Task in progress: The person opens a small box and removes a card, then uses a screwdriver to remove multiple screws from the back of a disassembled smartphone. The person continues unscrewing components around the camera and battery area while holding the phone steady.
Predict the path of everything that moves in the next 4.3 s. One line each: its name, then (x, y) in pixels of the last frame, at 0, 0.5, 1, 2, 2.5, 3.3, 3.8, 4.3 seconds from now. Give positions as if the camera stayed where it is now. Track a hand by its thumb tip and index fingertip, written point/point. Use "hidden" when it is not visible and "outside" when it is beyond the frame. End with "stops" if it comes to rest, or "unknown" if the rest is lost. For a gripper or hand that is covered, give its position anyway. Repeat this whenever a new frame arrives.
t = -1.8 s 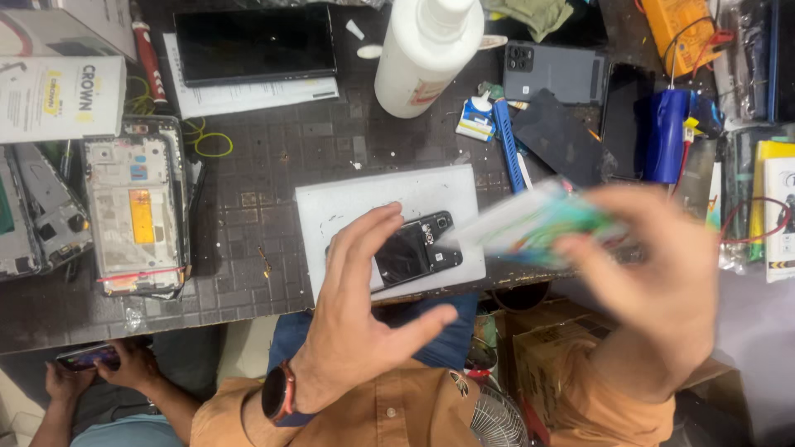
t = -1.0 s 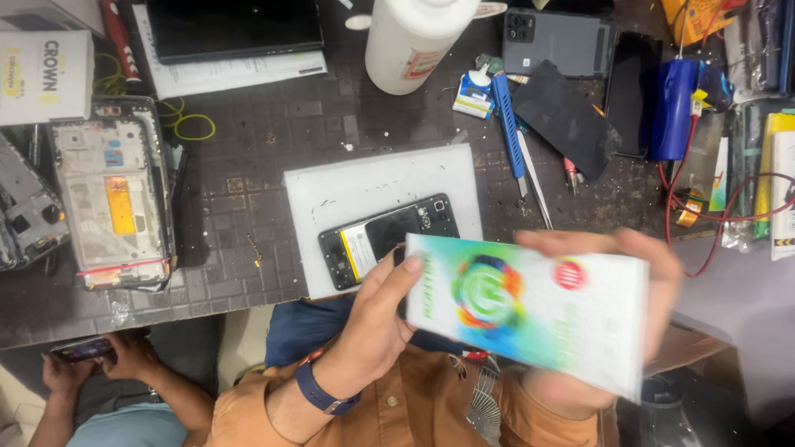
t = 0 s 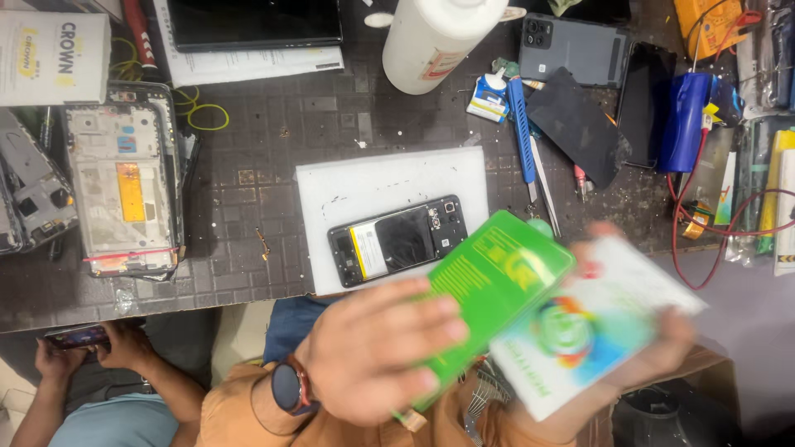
white and green Ronyee box: (594, 325) (527, 366) (538, 356) (539, 356) (527, 358) (489, 334) (478, 326) (457, 308)
black replacement screen with green backing: (484, 304) (498, 324) (510, 327) (510, 323) (501, 325) (426, 258) (450, 277) (408, 253)
left hand: (430, 371)/(421, 367) (451, 388)/(471, 399) (445, 375)/(454, 377) (435, 362)/(439, 348) (446, 352)/(468, 344) (363, 262)/(391, 267) (389, 271)/(409, 268) (355, 266)/(372, 259)
right hand: (670, 316)/(597, 245) (576, 316)/(506, 238) (584, 333)/(522, 245) (596, 321)/(525, 238) (585, 323)/(507, 237) (560, 289)/(512, 245) (568, 272)/(553, 221) (504, 303)/(537, 247)

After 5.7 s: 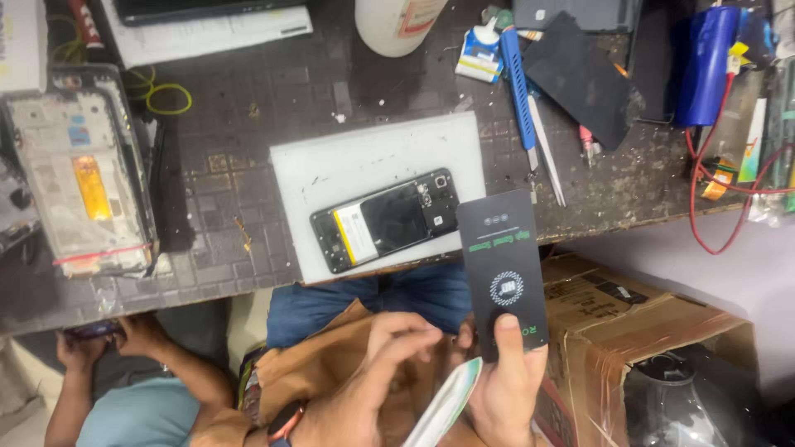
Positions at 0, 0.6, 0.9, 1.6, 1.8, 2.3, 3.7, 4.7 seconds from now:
white and green Ronyee box: (445, 407) (382, 401) (378, 269) (378, 275) (394, 291) (438, 331) outside (643, 5)
black replacement screen with green backing: (503, 276) (576, 290) (567, 340) (523, 357) (494, 350) hidden hidden hidden
red precision screwdriver: (585, 138) (585, 138) (585, 138) (585, 138) (585, 138) (585, 138) (585, 138) (582, 108)
flat black phone panel: (580, 81) (580, 81) (580, 81) (580, 81) (580, 81) (580, 81) (580, 81) (604, 54)
left hand: (427, 437)/(436, 332) (421, 359)/(354, 319) (366, 283)/(358, 211) (365, 275)/(392, 221) (390, 276)/(422, 252) (438, 329)/(425, 258) (384, 262)/(373, 177) (390, 260)/(379, 189)
right hand: (505, 318)/(493, 302) (551, 330)/(569, 299) (567, 391)/(565, 336) (537, 396)/(549, 360) (518, 384)/(532, 349) (483, 425)/(559, 307) (672, 54)/(659, 57) (581, 134)/(599, 128)

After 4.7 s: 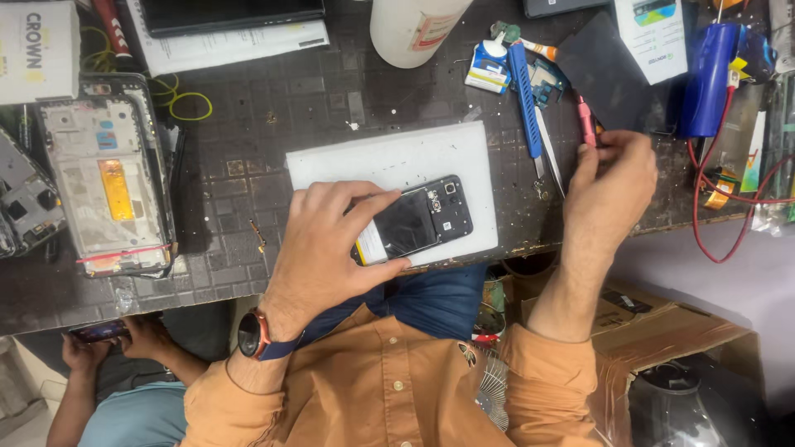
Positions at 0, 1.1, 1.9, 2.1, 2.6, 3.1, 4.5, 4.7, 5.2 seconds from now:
red precision screwdriver: (586, 124) (480, 223) (459, 228) (439, 227) (395, 218) (391, 219) (417, 229) (401, 229) (443, 216)
flat black phone panel: (606, 75) (598, 95) stops
left hand: (401, 265)/(392, 197) (401, 266)/(390, 200) (401, 269)/(390, 201) (400, 266)/(389, 200) (397, 267)/(386, 201) (397, 269)/(386, 201) (397, 268)/(386, 201) (400, 272)/(387, 193) (409, 228)/(406, 219)
right hand: (586, 148)/(603, 144) (473, 223)/(487, 212) (460, 222)/(482, 205) (443, 221)/(462, 203) (455, 233)/(444, 216) (462, 230)/(456, 198) (454, 225)/(466, 207) (457, 227)/(456, 211) (488, 203)/(498, 190)

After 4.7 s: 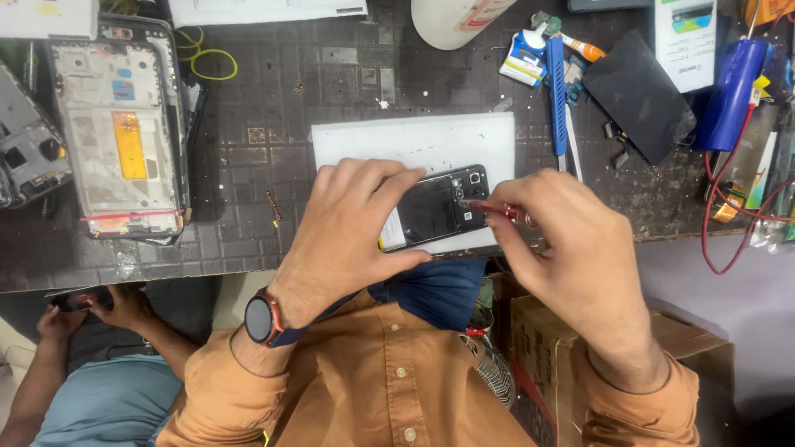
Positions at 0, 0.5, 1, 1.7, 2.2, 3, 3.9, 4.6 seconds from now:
red precision screwdriver: (499, 210) (518, 200) (525, 185) (501, 183) (476, 183) (495, 171) (497, 178) (491, 172)
left hand: (423, 259)/(420, 175) (440, 213)/(437, 203) (412, 134)/(414, 114) (433, 218)/(412, 154) (409, 254)/(413, 171) (399, 246)/(411, 172) (401, 248)/(412, 174) (394, 245)/(414, 173)
right hand: (496, 217)/(499, 200) (524, 195)/(537, 183) (507, 185)/(553, 163) (488, 179)/(501, 164) (478, 184)/(482, 172) (498, 188)/(500, 161) (481, 186)/(503, 145) (493, 181)/(498, 154)

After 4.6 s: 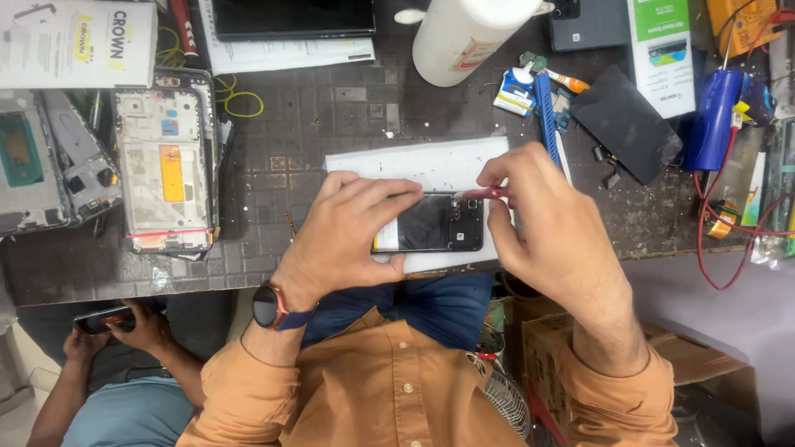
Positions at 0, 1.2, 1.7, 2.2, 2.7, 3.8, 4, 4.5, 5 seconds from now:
red precision screwdriver: (484, 194) (511, 196) (532, 195) (515, 200) (506, 189) (508, 193) (494, 193) (496, 193) (511, 193)
left hand: (401, 263)/(417, 197) (438, 229)/(434, 191) (434, 216)/(433, 198) stops
right hand: (487, 202)/(490, 178) (517, 198)/(529, 182) (518, 197)/(562, 179) (501, 200)/(524, 180) (503, 193)/(518, 164) (502, 193)/(508, 178) (500, 184)/(512, 181) (500, 186)/(508, 171) (503, 193)/(510, 155)

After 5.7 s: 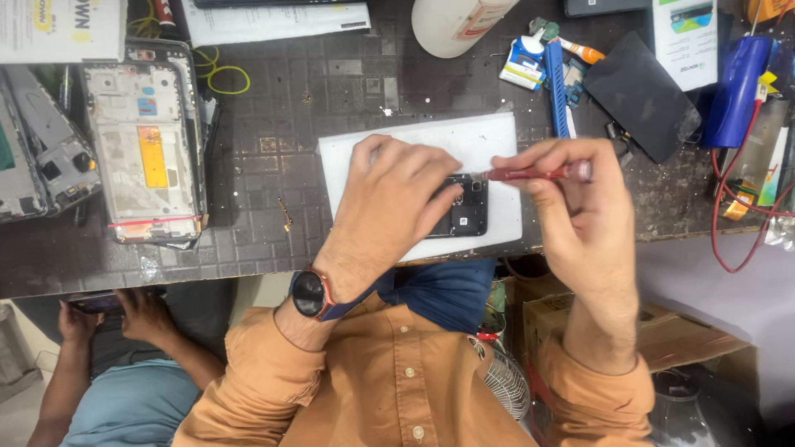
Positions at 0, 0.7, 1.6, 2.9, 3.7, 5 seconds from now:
red precision screwdriver: (534, 173) (544, 192) (507, 181) (524, 186) (529, 184) (549, 204)
left hand: (456, 194)/(451, 169) (388, 129)/(382, 110) (419, 173)/(412, 154) (419, 174)/(411, 153) (420, 175)/(412, 156) (437, 197)/(437, 182)
right hand: (533, 175)/(545, 161) (512, 189)/(575, 181) (516, 161)/(527, 157) (516, 197)/(534, 159) (519, 193)/(547, 158) (544, 203)/(578, 191)

